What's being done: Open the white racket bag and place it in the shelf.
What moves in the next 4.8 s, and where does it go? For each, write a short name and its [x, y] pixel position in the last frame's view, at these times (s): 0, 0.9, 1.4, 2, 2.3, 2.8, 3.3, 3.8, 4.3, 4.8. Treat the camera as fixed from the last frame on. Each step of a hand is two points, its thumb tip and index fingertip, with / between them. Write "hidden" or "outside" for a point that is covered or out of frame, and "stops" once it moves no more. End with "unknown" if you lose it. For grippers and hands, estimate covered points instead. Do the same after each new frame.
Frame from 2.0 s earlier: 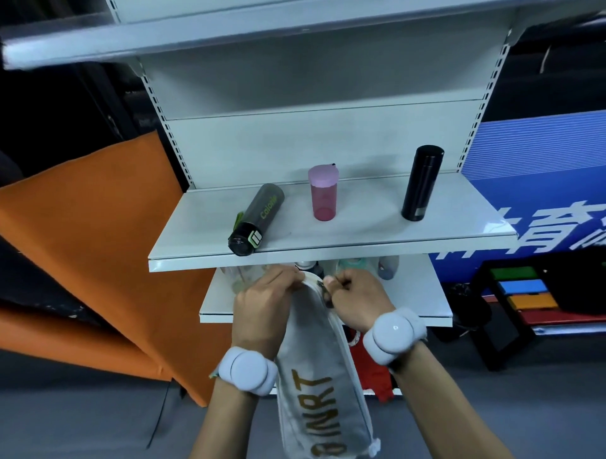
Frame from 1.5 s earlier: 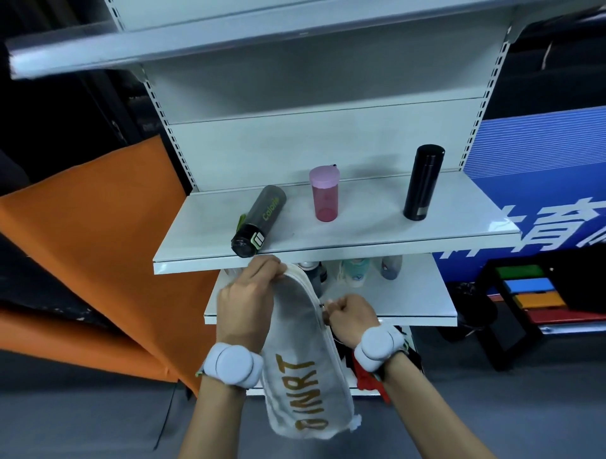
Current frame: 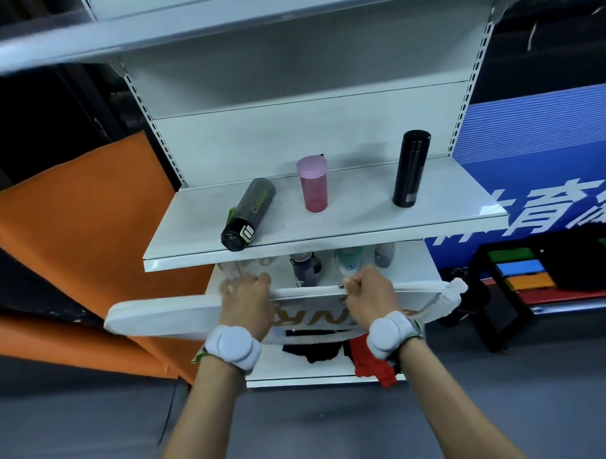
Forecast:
white INRT racket bag: [294, 310] [272, 307] [303, 290] [406, 268] [516, 252] [584, 219] [558, 180] [488, 152] [388, 132] [336, 155]
black thermos bottle: [411, 168] [411, 168] [411, 168] [411, 168] [411, 168] [411, 168] [416, 167] [405, 167] [336, 172] [293, 191]
left hand: [273, 298]/[268, 277] [294, 284]/[293, 277] [323, 273]/[328, 265] [453, 254]/[441, 246] [531, 237]/[517, 212] [500, 168]/[496, 148] [440, 159]/[424, 124] [419, 150]/[419, 118] [350, 151]/[340, 121] [303, 171]/[290, 142]
right hand: [351, 279]/[357, 287] [418, 239]/[420, 245] [473, 260]/[487, 250] [488, 278]/[469, 264] [587, 285]/[572, 264] outside outside/[599, 208] [529, 146]/[526, 136] [401, 130]/[400, 119] [355, 150]/[343, 145]

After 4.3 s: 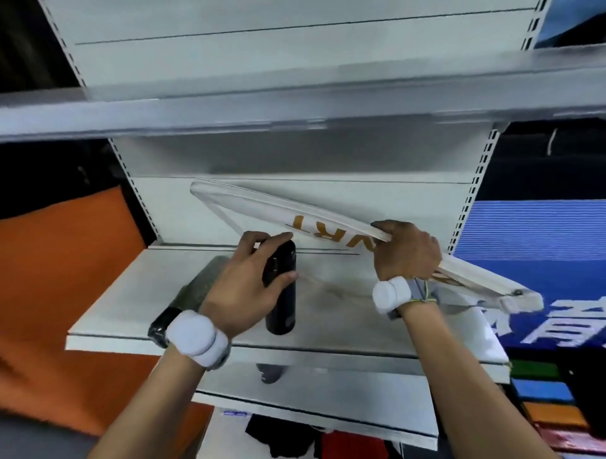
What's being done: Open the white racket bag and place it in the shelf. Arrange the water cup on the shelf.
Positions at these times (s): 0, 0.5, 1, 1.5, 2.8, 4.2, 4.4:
white INRT racket bag: [360, 238] [306, 248] [314, 264] [312, 265] [302, 269] stops
black thermos bottle: [280, 287] [224, 304] [216, 305] [230, 307] [346, 407] [368, 390] [368, 390]
left hand: [293, 271]/[287, 232] [233, 286]/[224, 249] [221, 290]/[215, 255] [236, 292]/[230, 256] [336, 385]/[338, 364] [267, 362]/[270, 358] [225, 331]/[223, 321]
right hand: [372, 241]/[373, 228] [323, 248]/[312, 238] [313, 273]/[319, 255] [324, 302]/[332, 280] [342, 429]/[352, 400] [348, 414]/[361, 428] [302, 390]/[316, 420]

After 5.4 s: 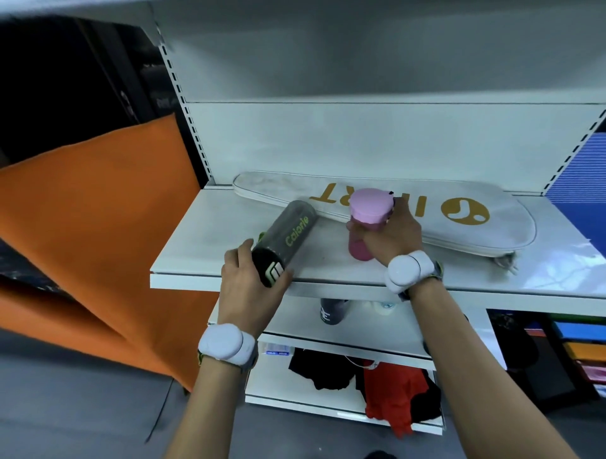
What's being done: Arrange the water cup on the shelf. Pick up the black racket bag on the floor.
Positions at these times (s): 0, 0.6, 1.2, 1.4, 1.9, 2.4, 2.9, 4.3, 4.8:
pink cup with lid: [367, 222] [392, 298] [422, 357] [418, 346] [410, 329] stops
grey bottle with black cap: [283, 241] [336, 301] [377, 345] [377, 334] [382, 318] [378, 319] [374, 322] stops
left hand: [291, 270]/[254, 240] [370, 288]/[327, 239] [395, 359]/[377, 321] [385, 347]/[372, 314] [386, 325]/[380, 299] [388, 323]/[365, 296] [358, 348]/[350, 333] outside outside
right hand: [350, 220]/[383, 203] [372, 308]/[406, 277] [410, 361]/[430, 342] [407, 352]/[426, 335] [402, 339]/[420, 323] [396, 334]/[420, 320] [401, 366]/[409, 361] outside outside

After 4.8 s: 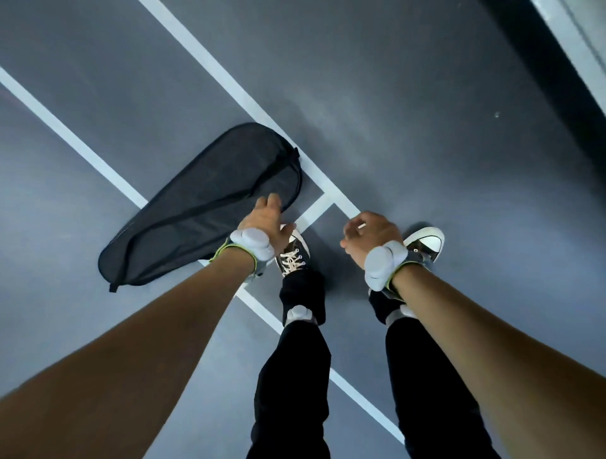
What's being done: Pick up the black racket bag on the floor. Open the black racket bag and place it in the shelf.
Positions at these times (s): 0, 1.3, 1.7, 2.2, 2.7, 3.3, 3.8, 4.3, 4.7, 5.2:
black and pink Kawasaki racket bag: [204, 210] [236, 188] [266, 195] [361, 177] outside hidden hidden hidden hidden hidden
left hand: [294, 223]/[278, 206] [262, 178]/[266, 165] [293, 165]/[294, 151] [377, 212]/[354, 150] [470, 185]/[488, 143] unknown
right hand: [349, 227]/[348, 233] [299, 185]/[322, 175] [335, 174]/[336, 176] [440, 177]/[434, 180] outside unknown

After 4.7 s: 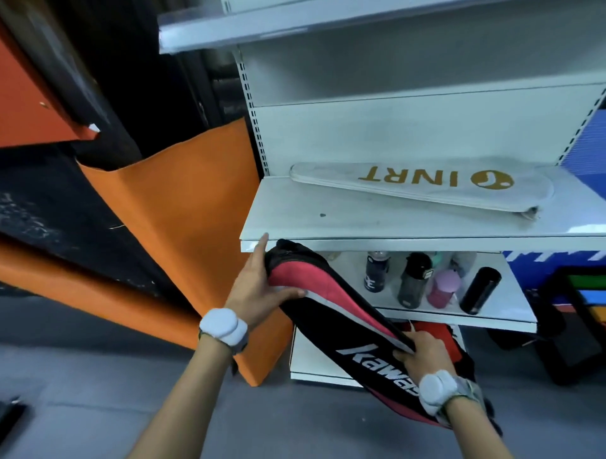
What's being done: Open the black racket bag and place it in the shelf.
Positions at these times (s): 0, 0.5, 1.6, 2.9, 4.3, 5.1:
black and pink Kawasaki racket bag: [360, 341] [362, 313] [364, 305] [365, 300] [360, 281] [424, 301]
left hand: [308, 291]/[267, 235] [335, 258]/[322, 241] [346, 252]/[336, 239] [324, 241]/[343, 231] [323, 233]/[323, 231] [404, 272]/[405, 260]
right hand: [398, 355]/[391, 343] [398, 327]/[394, 311] [398, 238]/[400, 250] [413, 280]/[416, 292] [479, 275]/[483, 287] [452, 244]/[461, 246]

